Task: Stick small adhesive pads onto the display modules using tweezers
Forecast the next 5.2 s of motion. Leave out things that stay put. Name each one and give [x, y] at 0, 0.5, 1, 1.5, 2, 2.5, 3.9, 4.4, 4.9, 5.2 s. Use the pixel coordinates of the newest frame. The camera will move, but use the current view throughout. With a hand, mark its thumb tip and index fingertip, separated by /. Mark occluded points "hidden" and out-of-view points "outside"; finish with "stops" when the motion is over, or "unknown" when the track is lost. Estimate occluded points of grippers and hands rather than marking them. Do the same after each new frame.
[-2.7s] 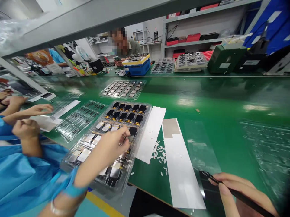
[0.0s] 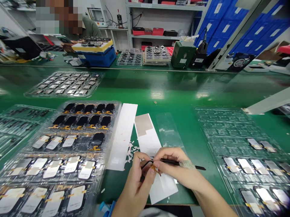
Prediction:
black tweezers with taped handle: [179, 164] [179, 168] [180, 166] [179, 168] [188, 166] [208, 159] [161, 123] [161, 124] [161, 124] [173, 124]
display module with orange flex cable: [147, 167] [147, 166] [148, 166] [147, 165] [150, 167] [179, 168] [143, 148] stops
left hand: [152, 164]/[150, 165] [151, 161]/[149, 163] [149, 160]/[150, 163] [148, 158]/[147, 164] [155, 163]/[149, 163] [179, 180]/[187, 182] [145, 151]/[149, 145] [144, 150]/[149, 143] [145, 150]/[150, 145] [145, 148]/[149, 148]
right hand: [152, 164]/[154, 167] [152, 163]/[155, 168] [152, 162]/[156, 168] [151, 161]/[155, 167] [165, 157]/[164, 157] [193, 157]/[194, 158] [149, 125]/[155, 125] [150, 126]/[156, 125] [149, 126]/[155, 126] [161, 125]/[166, 125]

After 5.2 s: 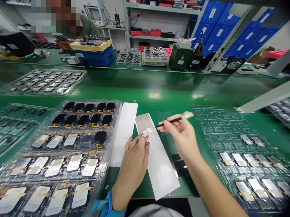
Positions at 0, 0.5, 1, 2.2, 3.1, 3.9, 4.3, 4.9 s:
black tweezers with taped handle: [175, 121] [194, 152] [193, 152] [199, 157] [208, 159] [168, 176] [165, 176] [165, 152]
display module with orange flex cable: [145, 143] [154, 151] [154, 152] [84, 161] hidden [85, 139] stops
display module with orange flex cable: [100, 138] [100, 138] [100, 138] [100, 138] [102, 138] [146, 155] [146, 155] [145, 159]
small gray adhesive pad: [150, 130] [156, 149] [155, 150] hidden hidden hidden hidden hidden
left hand: [147, 145]/[151, 145] [150, 145]/[152, 146] [151, 146]/[155, 148] [98, 153]/[98, 157] [93, 138]/[98, 126] [153, 152]/[153, 153] [153, 152]/[154, 151] [147, 152]/[146, 159]
right hand: [164, 122]/[168, 122] [177, 148]/[181, 149] [176, 149]/[180, 151] [178, 151]/[185, 154] [182, 152]/[189, 153] [161, 153]/[156, 153] [158, 153]/[154, 151] [160, 148]/[157, 151]

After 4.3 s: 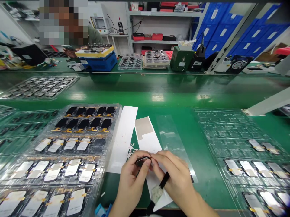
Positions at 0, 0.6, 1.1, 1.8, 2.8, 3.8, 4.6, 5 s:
black tweezers with taped handle: [161, 186] [164, 158] [169, 156] [168, 158] [155, 126] [187, 155] [188, 157] [196, 158]
display module with orange flex cable: [142, 161] [142, 165] [145, 166] [144, 165] [144, 150] [145, 156] [148, 159] [142, 159]
small gray adhesive pad: hidden hidden hidden hidden [139, 136] [147, 154] [150, 157] hidden
left hand: [150, 158]/[152, 157] [144, 158]/[143, 165] [148, 161]/[146, 166] [148, 158]/[146, 165] [146, 153]/[150, 145] [142, 148]/[144, 150] [144, 151]/[148, 155] [149, 156]/[145, 160]
right hand: [156, 160]/[150, 158] [158, 154]/[155, 157] [151, 160]/[151, 172] [149, 161]/[151, 168] [145, 130]/[150, 129] [170, 152]/[173, 152] [169, 155]/[172, 156] [177, 153]/[180, 154]

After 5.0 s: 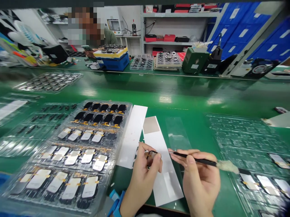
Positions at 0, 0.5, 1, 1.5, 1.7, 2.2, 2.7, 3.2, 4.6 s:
black tweezers with taped handle: [208, 163] [207, 169] [208, 168] [176, 152] [177, 153] [177, 158] [174, 165] [165, 178] [168, 150]
display module with orange flex cable: [152, 157] [105, 136] [110, 138] stops
display module with orange flex cable: [80, 116] [80, 116] [78, 116] [79, 116] [76, 116] [150, 169] [154, 160] [151, 163] [146, 161]
left hand: [159, 154]/[154, 158] [110, 132]/[109, 135] [82, 113]/[79, 113] [83, 113]/[81, 109] [77, 117]/[82, 114] [151, 170]/[149, 163] [157, 157]/[159, 162] [156, 160]/[160, 162] [149, 155]/[147, 158]
right hand: [188, 155]/[191, 157] [181, 159]/[188, 162] [190, 164]/[188, 168] [170, 155]/[167, 148] [171, 155]/[167, 153] [161, 166]/[160, 162] [165, 159]/[161, 157] [165, 162]/[156, 157] [150, 155]/[152, 160]

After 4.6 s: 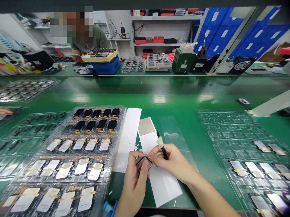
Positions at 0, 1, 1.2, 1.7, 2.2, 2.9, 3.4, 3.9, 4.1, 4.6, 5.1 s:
black tweezers with taped handle: [163, 149] [163, 151] [163, 151] [163, 150] [177, 120] [167, 121] [170, 120] [164, 122] [161, 123] [168, 119] [189, 156]
display module with orange flex cable: [143, 163] [144, 162] [144, 162] [144, 163] [151, 156] [151, 151] [150, 150] [151, 150] [151, 150] [150, 151] [151, 157]
small gray adhesive pad: hidden hidden hidden hidden hidden hidden [152, 130] [152, 132] [152, 132] [153, 131] [155, 159]
left hand: [146, 157]/[144, 160] [145, 155]/[143, 159] [145, 155]/[144, 160] [152, 160]/[146, 159] [153, 157]/[155, 153] [152, 153]/[155, 147] [152, 151]/[155, 146] [152, 151]/[155, 147] [152, 151]/[155, 151] [151, 151]/[154, 150] [148, 151]/[150, 152]
right hand: [146, 157]/[149, 162] [144, 161]/[152, 163] [145, 160]/[151, 162] [147, 159]/[152, 162] [169, 118]/[163, 127] [156, 123]/[160, 123] [158, 123]/[165, 122] [154, 127]/[160, 125] [153, 128]/[158, 125] [158, 122]/[163, 121] [174, 152]/[179, 154]

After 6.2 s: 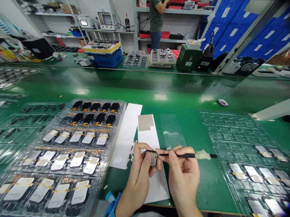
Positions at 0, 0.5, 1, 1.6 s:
black tweezers with taped handle: [187, 156] [213, 179] [208, 164] [206, 163]
display module with orange flex cable: [151, 158] [146, 156] [57, 165] hidden
left hand: [148, 150]/[151, 154] [151, 149]/[145, 152] [59, 156]/[62, 162] [67, 111]/[62, 110]
right hand: [170, 151]/[175, 153] [184, 160]/[194, 167] [189, 156]/[198, 159] [186, 157]/[190, 156]

